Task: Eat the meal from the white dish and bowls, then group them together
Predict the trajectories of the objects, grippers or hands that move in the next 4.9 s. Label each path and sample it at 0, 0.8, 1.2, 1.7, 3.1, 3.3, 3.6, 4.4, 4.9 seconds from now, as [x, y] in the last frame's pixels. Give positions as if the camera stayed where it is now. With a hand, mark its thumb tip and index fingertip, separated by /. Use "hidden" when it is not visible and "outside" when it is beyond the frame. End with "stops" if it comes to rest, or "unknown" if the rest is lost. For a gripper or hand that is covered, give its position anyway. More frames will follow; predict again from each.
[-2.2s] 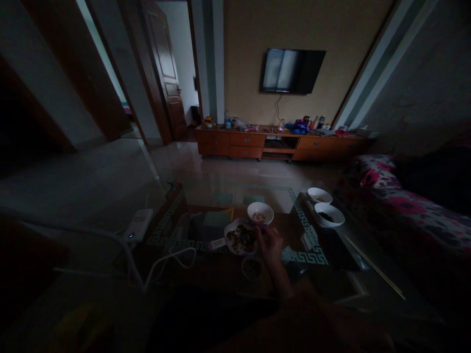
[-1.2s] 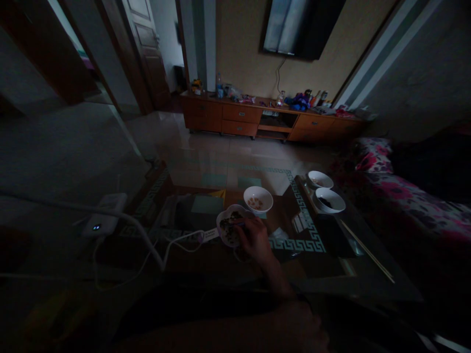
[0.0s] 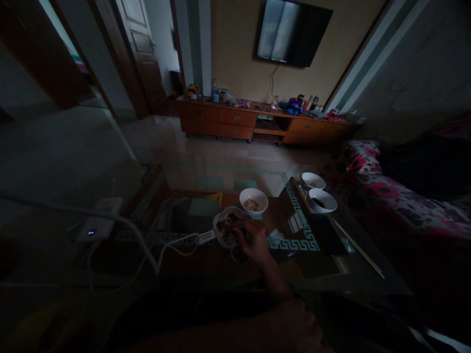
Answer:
purple tweezers: [235, 226] [263, 205] [238, 221] [231, 222] [235, 221] [235, 222] [258, 207] [241, 219] [249, 216]
right hand: [234, 229]/[231, 228] [268, 211]/[264, 208] [242, 220]/[239, 218] [234, 224]/[230, 221] [238, 223]/[235, 220] [238, 224]/[235, 220] [263, 213]/[260, 209] [242, 221]/[240, 219] [247, 219]/[245, 216]

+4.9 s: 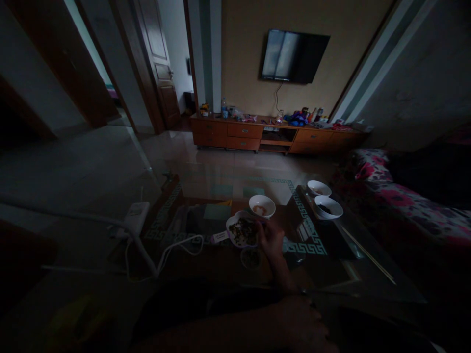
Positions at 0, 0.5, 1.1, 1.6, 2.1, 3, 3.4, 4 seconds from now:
purple tweezers: [258, 220] [258, 221] [254, 223] [253, 223] [251, 223] [265, 211] [260, 219] [258, 221]
right hand: [257, 222]/[255, 220] [258, 221]/[256, 221] [254, 223]/[252, 222] [254, 224]/[252, 222] [253, 224]/[251, 222] [272, 216]/[270, 214] [258, 221]/[258, 220] [257, 221]/[257, 220]

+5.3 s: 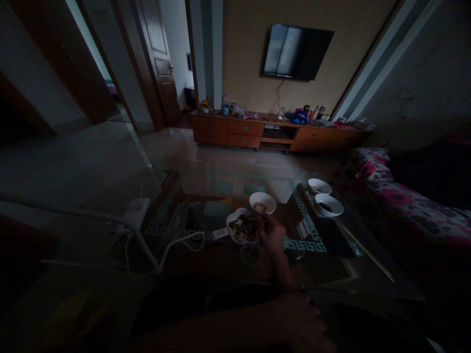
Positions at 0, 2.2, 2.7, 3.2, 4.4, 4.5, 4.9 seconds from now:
purple tweezers: [259, 217] [266, 202] [244, 187] [264, 209] [262, 214] stops
right hand: [259, 218]/[258, 217] [266, 199]/[266, 203] [245, 185]/[246, 189] [261, 209]/[260, 209] [261, 218]/[261, 216] stops

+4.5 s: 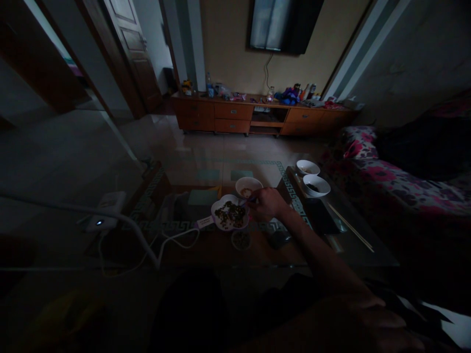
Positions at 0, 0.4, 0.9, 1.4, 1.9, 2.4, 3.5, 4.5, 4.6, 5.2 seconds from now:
purple tweezers: [249, 200] [250, 200] [249, 201] [250, 201] [249, 201] [256, 188] [248, 202] [248, 202] [248, 202] [257, 186]
right hand: [247, 204]/[248, 202] [248, 203]/[248, 202] [251, 202]/[250, 199] [250, 204]/[249, 201] [249, 204]/[249, 201] [254, 189]/[254, 189] [246, 206]/[246, 203] [246, 206]/[246, 203] [246, 206]/[246, 203] [259, 187]/[260, 187]

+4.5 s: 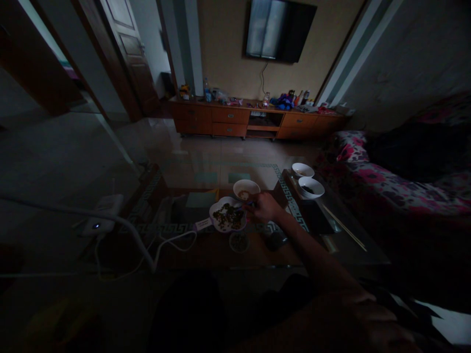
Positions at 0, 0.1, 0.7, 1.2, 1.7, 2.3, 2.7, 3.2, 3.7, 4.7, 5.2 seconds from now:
purple tweezers: [246, 204] [246, 204] [254, 188] [248, 202] [248, 202] [248, 203] [249, 198] [249, 199] [250, 202] [252, 191] [250, 204]
right hand: [244, 208]/[243, 205] [243, 208]/[243, 205] [256, 189]/[257, 189] [247, 205]/[246, 203] [246, 206]/[247, 204] [246, 206]/[245, 203] [246, 198]/[246, 197] [248, 198]/[248, 198] [248, 204]/[249, 202] [253, 191]/[253, 191] [249, 205]/[248, 204]

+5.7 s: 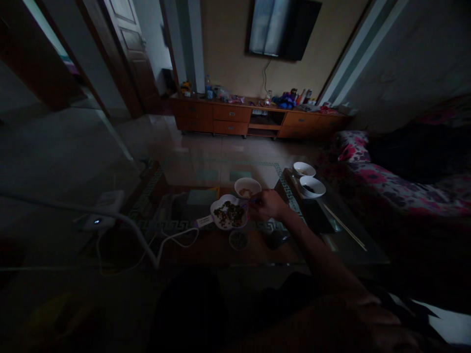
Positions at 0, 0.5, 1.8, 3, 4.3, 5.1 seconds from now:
purple tweezers: [252, 201] [252, 201] [251, 200] [250, 200] [251, 201] [254, 188]
right hand: [249, 204]/[248, 203] [249, 205]/[247, 203] [249, 203]/[248, 201] [249, 202]/[247, 202] [249, 207]/[247, 206] [255, 189]/[255, 189]

